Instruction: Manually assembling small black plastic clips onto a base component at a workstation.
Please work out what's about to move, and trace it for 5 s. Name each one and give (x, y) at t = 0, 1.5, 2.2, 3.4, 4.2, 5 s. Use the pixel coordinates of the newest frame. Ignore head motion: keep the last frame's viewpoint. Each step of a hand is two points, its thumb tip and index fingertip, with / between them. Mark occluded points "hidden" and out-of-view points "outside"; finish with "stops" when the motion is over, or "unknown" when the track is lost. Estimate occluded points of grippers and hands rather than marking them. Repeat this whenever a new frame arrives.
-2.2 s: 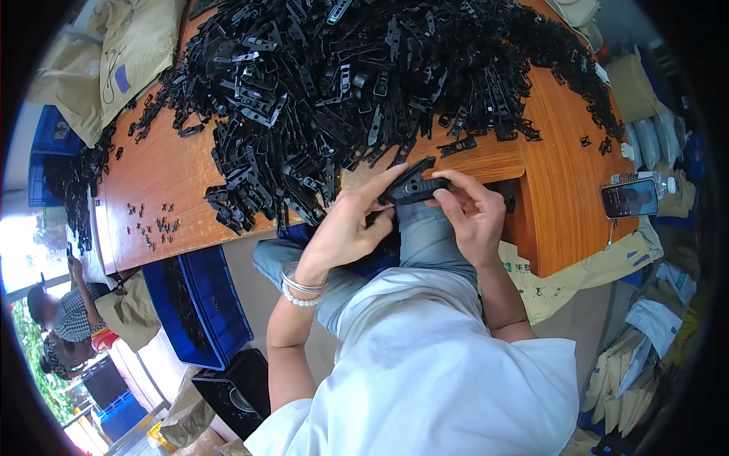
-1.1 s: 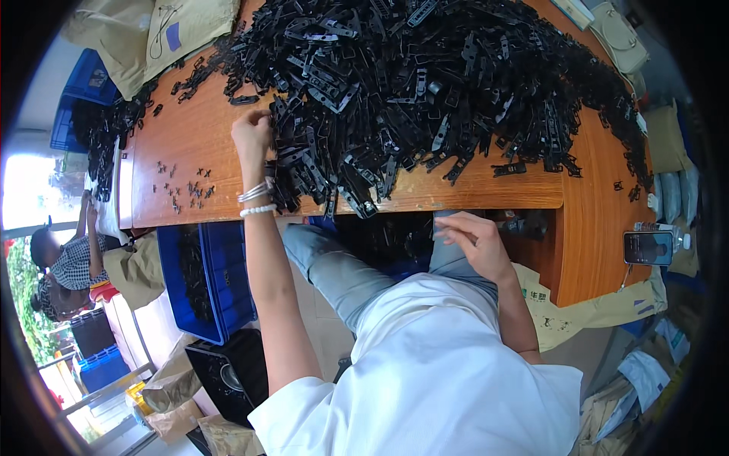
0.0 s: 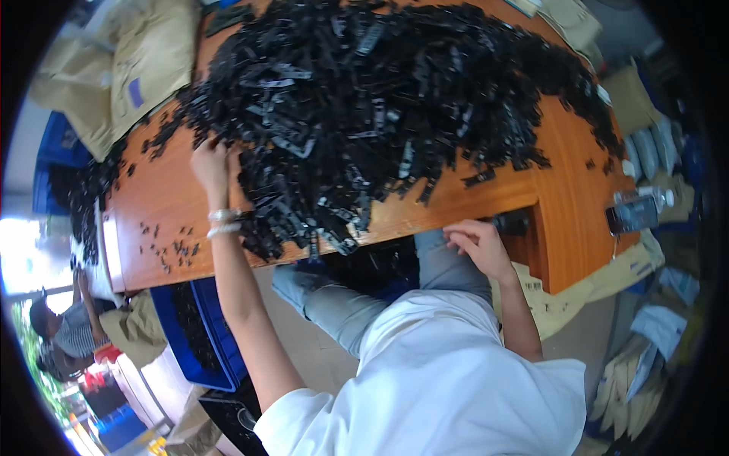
long black slotted base: (480, 178) (480, 178) (480, 178) (475, 211) (459, 215) (477, 214)
short black plastic lever: hidden (424, 218) (457, 224) (483, 219) hidden hidden
left hand: (221, 142)/(220, 138) (428, 229)/(423, 207) (455, 236)/(453, 209) (458, 214)/(464, 209) (467, 222)/(455, 227) (383, 47)/(378, 43)
right hand: (456, 235)/(448, 229) (493, 177)/(496, 166) (471, 239)/(471, 227) (504, 210)/(493, 215) (473, 224)/(473, 222) (496, 212)/(482, 208)

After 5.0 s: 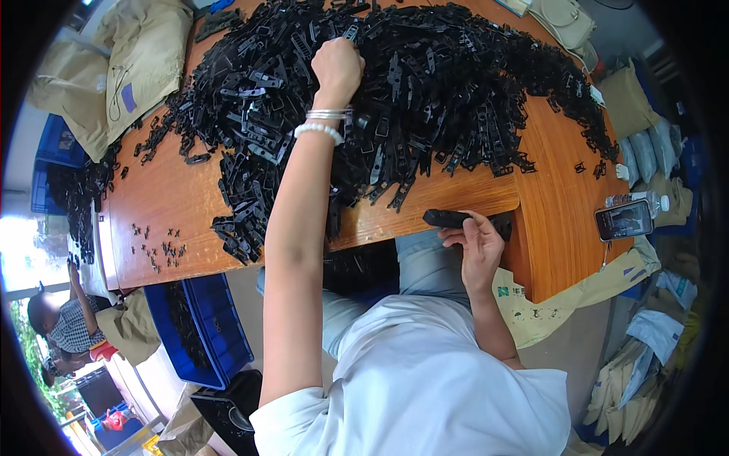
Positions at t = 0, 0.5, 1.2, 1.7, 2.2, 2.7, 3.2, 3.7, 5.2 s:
long black slotted base: (449, 219) (438, 213) (414, 240) (402, 251) (372, 263) hidden hidden hidden hidden
shiny black cover strip: (351, 33) (331, 72) (391, 229) (388, 255) (358, 266) hidden hidden hidden hidden
short black plastic lever: hidden hidden hidden hidden hidden hidden (213, 162) (273, 189) (384, 257)
left hand: (357, 51)/(353, 47) (333, 95)/(337, 89) (402, 246)/(398, 216) (394, 269)/(392, 235) (380, 275)/(372, 243) (205, 146)/(203, 146) (208, 162)/(208, 170) (281, 193)/(275, 204) (373, 241)/(395, 244)
right hand: (469, 217)/(457, 212) (459, 207)/(447, 196) (416, 249)/(412, 232) (406, 256)/(403, 233) (392, 259)/(387, 242) (407, 255)/(400, 252) (453, 193)/(450, 188) (471, 181)/(472, 172) (401, 259)/(394, 256)

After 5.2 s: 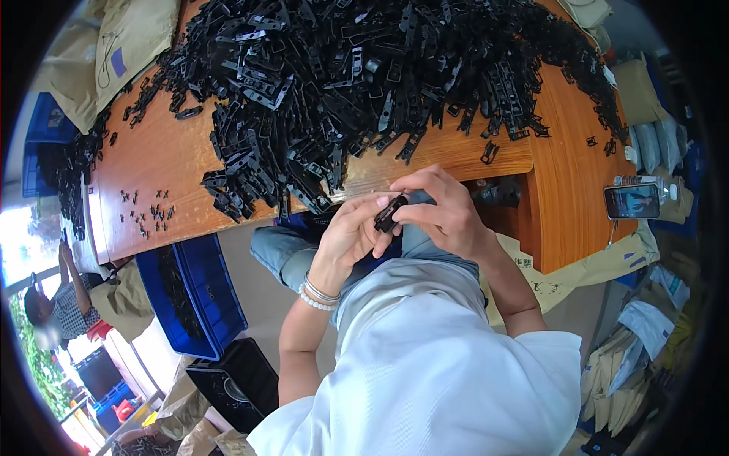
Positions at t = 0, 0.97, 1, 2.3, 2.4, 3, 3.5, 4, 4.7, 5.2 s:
black plastic cover strip: (189, 113) (189, 113) (189, 113) (189, 113) (189, 115) (293, 170) (347, 195) (354, 225) hidden hidden
short black plastic lever: (391, 212) (385, 177) (382, 176) hidden hidden hidden hidden hidden hidden hidden
long black slotted base: hidden (305, 185) (304, 185) (382, 187) (381, 194) (351, 205) (361, 215) (367, 227) hidden hidden
left hand: (379, 194)/(402, 200) (292, 171)/(296, 176) (292, 174)/(295, 177) (237, 131)/(239, 126) (194, 117)/(188, 113) (285, 169)/(289, 160) (329, 202)/(342, 188) (367, 240)/(360, 208) (240, 116)/(240, 113) (215, 47)/(209, 49)
right hand: (410, 215)/(403, 211) (397, 190)/(393, 180) (396, 188)/(391, 180) (403, 177)/(390, 171) (400, 183)/(389, 177) (375, 200)/(364, 182) (381, 221)/(375, 199) (377, 229)/(372, 199) (391, 226)/(376, 220) (422, 212)/(414, 207)

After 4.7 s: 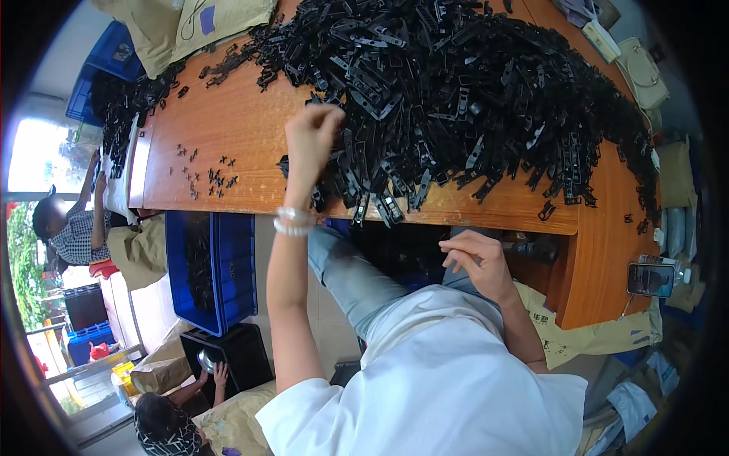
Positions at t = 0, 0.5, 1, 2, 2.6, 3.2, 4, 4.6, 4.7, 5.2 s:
small black U-shaped clip: (547, 211) (547, 211) (549, 212) (488, 234) (466, 235) (451, 231) hidden hidden hidden hidden
short black plastic lever: hidden hidden (351, 79) (472, 230) (455, 235) (438, 231) (433, 241) hidden hidden hidden
long black slotted base: hidden hidden hidden (385, 208) (385, 208) (376, 224) (425, 240) (431, 234) (447, 224) (453, 229)
left hand: (338, 113)/(338, 110) (320, 38)/(312, 39) (366, 81)/(359, 77) (441, 242)/(442, 225) (372, 211)/(371, 205) (380, 230)/(379, 230) (404, 236)/(424, 242) (423, 235)/(424, 237) (387, 171)/(393, 171) (307, 89)/(302, 92)
right hand: (453, 254)/(442, 245) (479, 248)/(473, 242) (550, 220)/(551, 213) (481, 243)/(481, 235) (467, 241)/(467, 233) (455, 231)/(450, 228) (446, 244)/(446, 241) (449, 240)/(444, 223) (461, 232)/(455, 219) (469, 235)/(463, 223)

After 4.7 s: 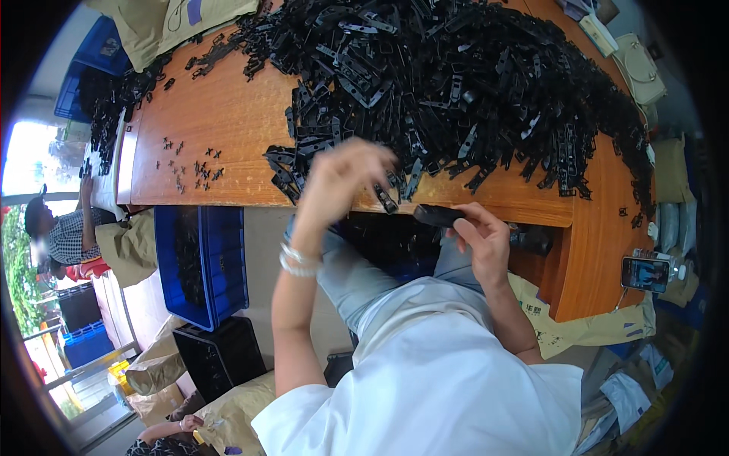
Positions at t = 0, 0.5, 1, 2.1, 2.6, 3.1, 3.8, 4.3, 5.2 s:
long black slotted base: (439, 215) (445, 221) (419, 260) (428, 258) (423, 251) hidden hidden hidden hidden
black plastic cover strip: hidden (279, 70) (406, 230) (421, 248) (418, 246) hidden hidden hidden hidden
left hand: (377, 161)/(383, 161) (295, 77)/(289, 81) (414, 243)/(423, 227) (422, 267)/(422, 235) (421, 261)/(422, 240) (416, 253)/(414, 241) (425, 257)/(423, 246) (391, 219)/(392, 213) (337, 81)/(331, 79)
right hand: (454, 224)/(448, 211) (461, 227)/(456, 215) (441, 256)/(432, 239) (437, 256)/(436, 234) (445, 243)/(440, 233) (558, 188)/(557, 179) (531, 186)/(537, 173) (507, 192)/(509, 188) (517, 196)/(523, 196)

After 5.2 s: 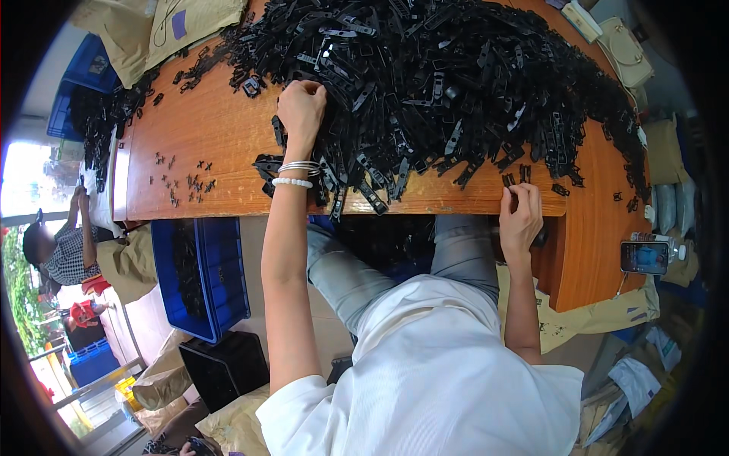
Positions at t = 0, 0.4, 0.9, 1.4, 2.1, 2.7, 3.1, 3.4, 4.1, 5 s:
small black U-shaped clip: (509, 182) (511, 185) (439, 209) (470, 217) hidden hidden hidden hidden hidden hidden
short black plastic lever: hidden (287, 90) (421, 212) (457, 215) (418, 217) (417, 226) hidden hidden hidden hidden
long black slotted base: (371, 197) (371, 197) hidden hidden (391, 219) (408, 225) (402, 230) (435, 210) (442, 218) (418, 222)
black plastic cover strip: hidden hidden hidden hidden hidden hidden hidden hidden (293, 87) (412, 205)
left hand: (322, 87)/(317, 85) (293, 77)/(294, 77) (420, 227)/(419, 179) (382, 201)/(383, 196) (384, 229)/(385, 218) (404, 233)/(409, 230) (413, 233)/(410, 235) (354, 148)/(354, 143) (290, 91)/(294, 85) (408, 235)/(412, 194)
right hand: (508, 189)/(514, 189) (515, 195)/(518, 191) (447, 223)/(441, 213) (468, 224)/(464, 217) (436, 218)/(430, 222) (428, 227)/(427, 228) (422, 231)/(419, 219) (451, 211)/(442, 202) (459, 218)/(451, 211) (440, 221)/(443, 197)

